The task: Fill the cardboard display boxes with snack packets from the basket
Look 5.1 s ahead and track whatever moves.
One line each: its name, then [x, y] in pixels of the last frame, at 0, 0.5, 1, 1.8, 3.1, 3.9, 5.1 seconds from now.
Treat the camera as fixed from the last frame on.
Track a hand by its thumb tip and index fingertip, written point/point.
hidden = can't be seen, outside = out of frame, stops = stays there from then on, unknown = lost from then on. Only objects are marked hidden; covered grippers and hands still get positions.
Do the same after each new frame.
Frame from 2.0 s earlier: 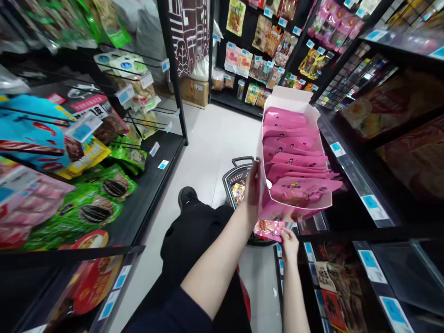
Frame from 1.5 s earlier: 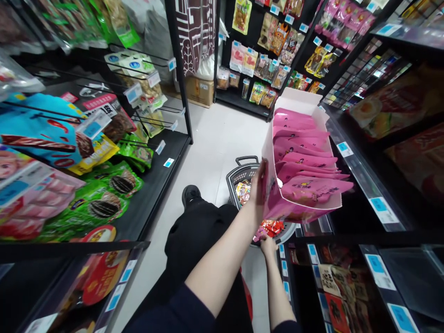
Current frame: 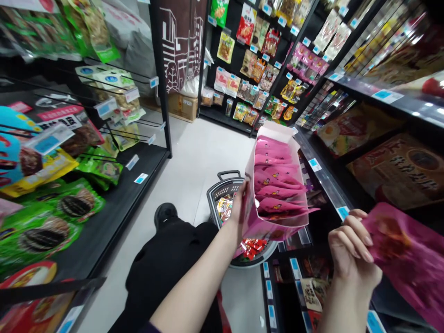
pink snack packet: [407, 261] [258, 248] [248, 246] hidden hidden hidden hidden
pink snack packet: hidden hidden hidden [422, 247] [251, 252] hidden hidden
pink snack packet: hidden hidden hidden hidden hidden [386, 277] [250, 252]
right hand: [361, 224]/[360, 219] [259, 244]/[259, 249] [294, 219]/[291, 218] [396, 227]/[396, 217] [284, 239]/[284, 242] [421, 228]/[380, 207] [282, 228]/[281, 231]

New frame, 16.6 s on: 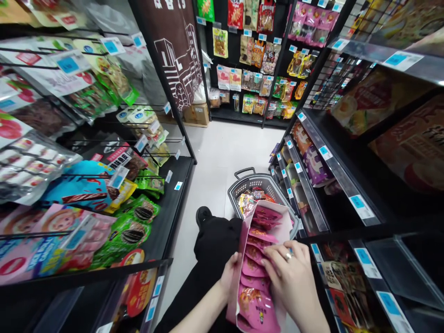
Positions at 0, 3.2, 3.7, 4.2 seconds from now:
pink snack packet: hidden [373, 293] [274, 222] hidden
right hand: [267, 258]/[263, 253] [332, 254]/[330, 257] [283, 221]/[280, 223] [290, 236]/[290, 235]

